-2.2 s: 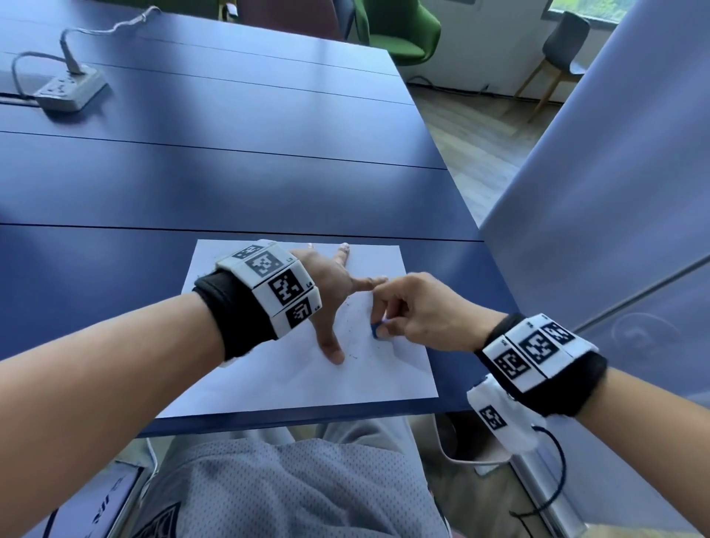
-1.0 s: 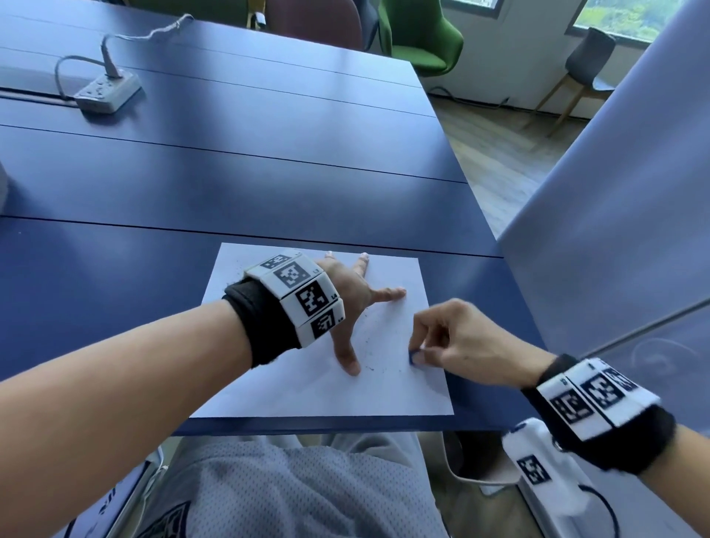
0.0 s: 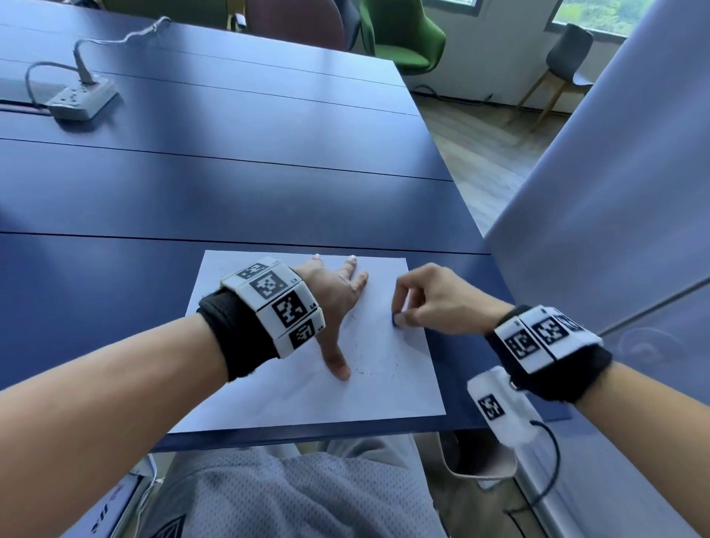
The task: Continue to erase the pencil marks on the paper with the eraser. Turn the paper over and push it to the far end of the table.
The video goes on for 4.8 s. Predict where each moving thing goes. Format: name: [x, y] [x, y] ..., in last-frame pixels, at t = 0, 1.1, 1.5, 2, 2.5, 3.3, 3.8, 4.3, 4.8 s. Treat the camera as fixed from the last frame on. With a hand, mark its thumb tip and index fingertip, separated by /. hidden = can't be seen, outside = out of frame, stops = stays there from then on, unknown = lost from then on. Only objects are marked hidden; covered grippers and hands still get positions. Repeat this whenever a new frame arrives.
white sheet of paper: [307, 342] [307, 342] [307, 342] [304, 333] [302, 312] [275, 197] [258, 176] [298, 121] [348, 166]
blue eraser: [396, 319] hidden hidden hidden hidden [431, 272] [431, 272] [438, 273] [430, 193]
left hand: [343, 380]/[363, 268] [342, 377]/[355, 266] [341, 377]/[354, 267] [343, 371]/[338, 280] [306, 348]/[319, 268] [133, 124]/[139, 127] [105, 128]/[116, 127] [184, 35]/[192, 55] [261, 102]/[276, 109]
right hand: [398, 319]/[399, 319] [409, 282]/[415, 282] [388, 303]/[413, 295] [382, 284]/[376, 248] [387, 262]/[384, 245] [407, 175]/[412, 133] [390, 181]/[396, 140] [428, 292]/[429, 276] [426, 211]/[419, 190]

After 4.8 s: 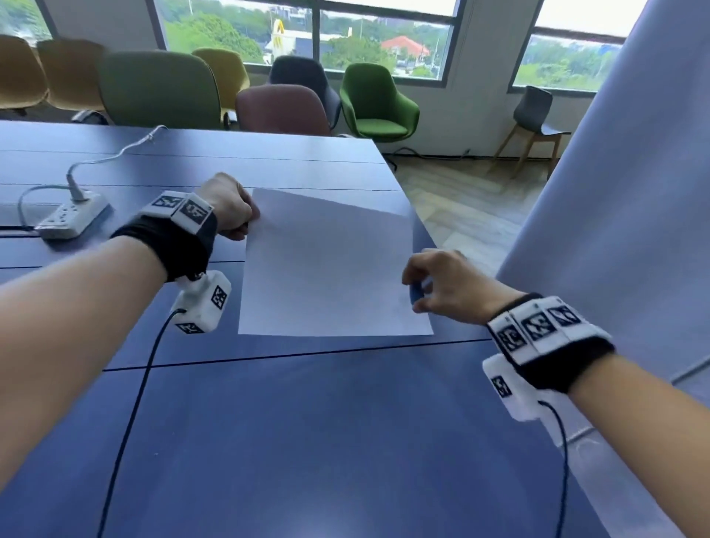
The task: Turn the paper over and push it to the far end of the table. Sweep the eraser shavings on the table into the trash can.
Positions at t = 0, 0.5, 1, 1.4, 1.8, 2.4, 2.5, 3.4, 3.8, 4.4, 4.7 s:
white sheet of paper: [331, 268] [335, 294] [343, 297] stops
left hand: [241, 214]/[255, 220] [260, 244]/[253, 255] [24, 481]/outside [216, 492]/[158, 455] [181, 428]/[154, 375] [380, 477]/[346, 401] [419, 450]/[380, 401] [356, 411]/[332, 399] [266, 521]/[178, 492] [288, 424]/[234, 381] [416, 474]/[376, 392]
right hand: [416, 308]/[406, 286] [408, 310]/[396, 291] [444, 486]/[432, 437] outside/[415, 477] outside/[408, 477] outside/[404, 485] outside/[405, 484] outside/[413, 492] outside/[422, 485] outside/[430, 474] outside/[431, 475]

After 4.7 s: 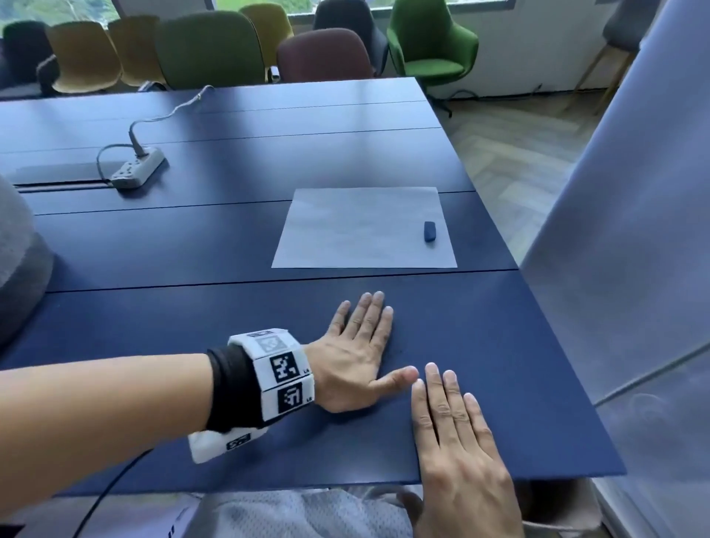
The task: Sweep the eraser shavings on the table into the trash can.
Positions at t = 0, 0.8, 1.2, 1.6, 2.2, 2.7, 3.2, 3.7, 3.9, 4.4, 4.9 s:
dark eraser shavings: [401, 353] [401, 353] [401, 353] [401, 353] [401, 353] [401, 353] [401, 353] [401, 353] [423, 351] [474, 346] [517, 343]
left hand: [416, 377]/[389, 311] [404, 346]/[379, 307] unknown
right hand: [420, 466]/[435, 384] [415, 469]/[427, 386] [389, 481]/[426, 376] [347, 456]/[368, 393] [390, 397]/[430, 351] [411, 377]/[444, 321] [394, 395]/[423, 330] [364, 415]/[397, 341] [443, 384]/[481, 325] [460, 398]/[487, 331] [481, 449]/[502, 385]

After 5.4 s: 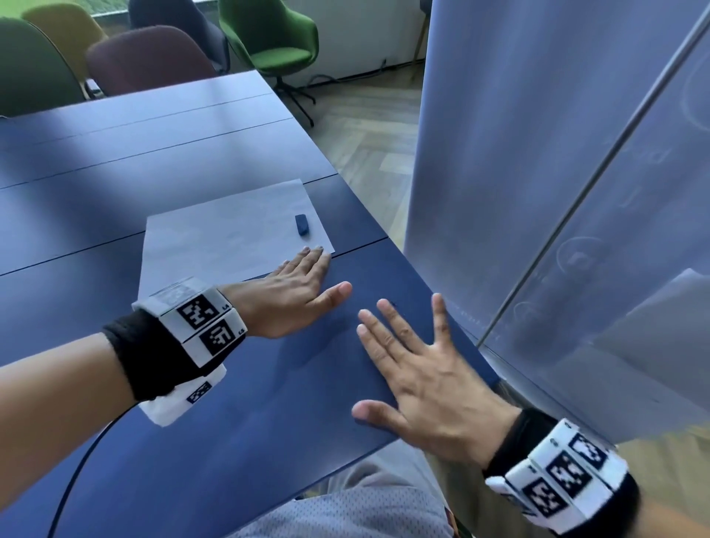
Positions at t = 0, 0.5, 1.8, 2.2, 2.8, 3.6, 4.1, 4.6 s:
brown plastic trash can: [484, 404] [484, 404] [484, 404] [483, 378] [523, 331] [524, 342] [537, 360] [509, 350]
left hand: [349, 287]/[327, 252] [348, 298]/[323, 260] [367, 360]/[374, 272] [372, 359]/[382, 268] [388, 326]/[326, 286] [380, 299]/[323, 268] [599, 284]/[556, 286] [397, 394]/[309, 359]
right hand: [350, 409]/[369, 341] [340, 395]/[353, 313] unknown

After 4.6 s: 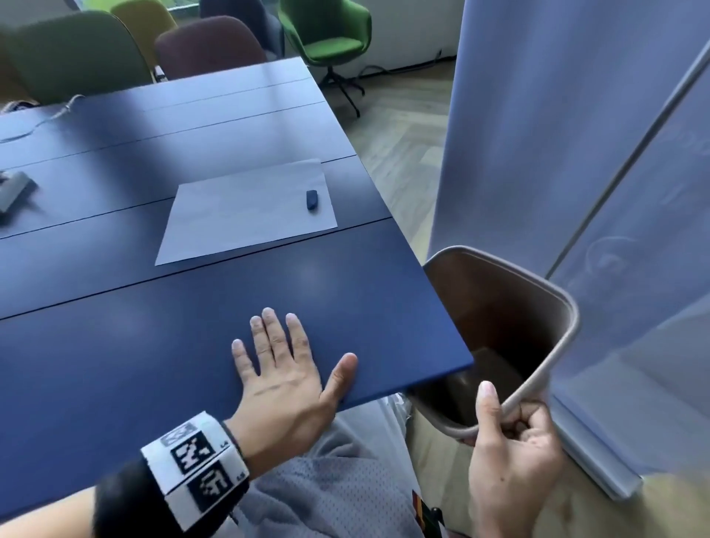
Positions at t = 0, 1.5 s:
brown plastic trash can: [497, 338] [483, 358]
left hand: [356, 354]/[293, 321] [353, 350]/[385, 259]
right hand: [489, 382]/[497, 426] [471, 448]/[473, 449]

